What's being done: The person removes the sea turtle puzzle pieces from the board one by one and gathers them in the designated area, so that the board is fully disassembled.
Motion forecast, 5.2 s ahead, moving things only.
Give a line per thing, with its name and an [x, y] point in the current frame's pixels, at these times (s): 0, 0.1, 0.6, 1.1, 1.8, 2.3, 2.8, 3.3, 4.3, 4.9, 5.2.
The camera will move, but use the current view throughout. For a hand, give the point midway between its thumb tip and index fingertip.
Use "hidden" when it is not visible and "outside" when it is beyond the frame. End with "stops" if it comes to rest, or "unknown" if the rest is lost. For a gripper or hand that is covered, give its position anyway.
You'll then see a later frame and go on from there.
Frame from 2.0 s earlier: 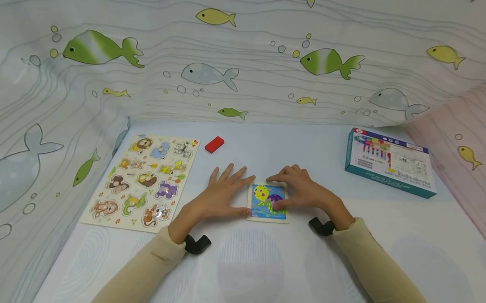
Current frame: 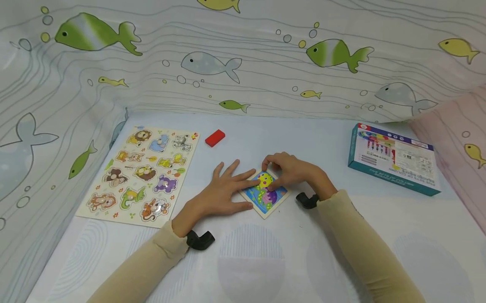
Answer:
blue and yellow corner puzzle piece: [264, 177] [264, 177] [264, 176] [264, 176] [263, 174] [276, 159] [278, 161] [276, 154] [263, 142] [258, 140] [257, 139]
blue and yellow edge puzzle piece with turtle eye: [272, 183] [272, 183] hidden hidden hidden [270, 182] [267, 184] [263, 183] stops
right hand: [262, 181] [261, 181] [262, 181] [261, 180] [259, 174] [271, 158] [274, 161] [271, 154] [258, 141] [254, 139] [253, 138]

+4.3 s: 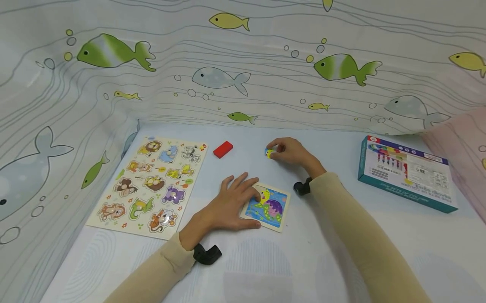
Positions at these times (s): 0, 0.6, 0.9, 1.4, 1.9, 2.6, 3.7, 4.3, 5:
blue and yellow edge puzzle piece with turtle eye: [270, 195] [270, 195] [270, 194] [270, 193] [271, 192] [271, 191] [275, 179] [282, 161] [279, 153]
right hand: [265, 152] [261, 150] [261, 149] [267, 178] [264, 193] [266, 193] [269, 177] [280, 160] [276, 152]

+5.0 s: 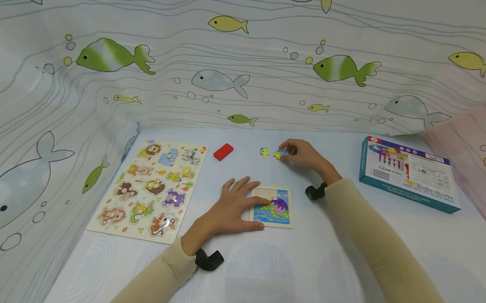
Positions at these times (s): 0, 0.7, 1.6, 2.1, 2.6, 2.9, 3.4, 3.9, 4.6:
right hand: [276, 154] [276, 153] [277, 151] [277, 167] [277, 198] [278, 201] [278, 202] [279, 203] [277, 197]

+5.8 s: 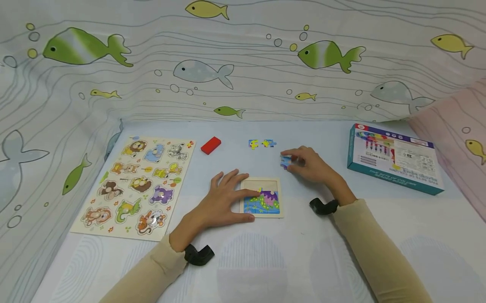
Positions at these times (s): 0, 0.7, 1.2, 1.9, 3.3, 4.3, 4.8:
blue and purple corner puzzle piece: [286, 161] [286, 159] [286, 147] stops
right hand: [281, 162] [279, 160] [281, 148] [281, 142] [251, 191] [251, 196] [250, 196]

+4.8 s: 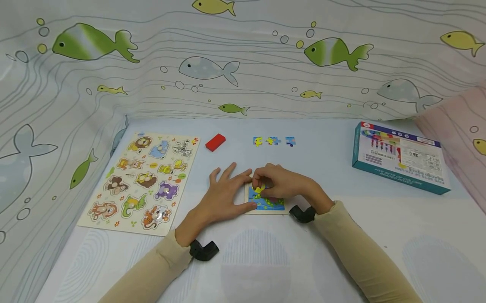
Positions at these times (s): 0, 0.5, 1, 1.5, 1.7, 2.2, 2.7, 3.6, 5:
blue edge puzzle piece with yellow patch: [255, 193] [255, 191] [257, 177] [269, 162] [270, 162] [268, 164] [261, 159] [259, 155] [258, 153]
right hand: [255, 193] [253, 191] [257, 176] [268, 162] [267, 164] [264, 166] [256, 160] [261, 162] [263, 190]

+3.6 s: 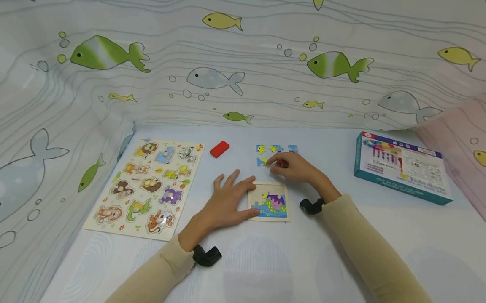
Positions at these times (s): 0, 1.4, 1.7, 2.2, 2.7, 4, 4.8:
purple and yellow-green puzzle piece: [268, 200] [268, 200] [268, 200] [269, 199] [269, 199] [270, 193] [280, 169]
right hand: [265, 168] [266, 196] [265, 201] [266, 200] [266, 199] [268, 192] [280, 164]

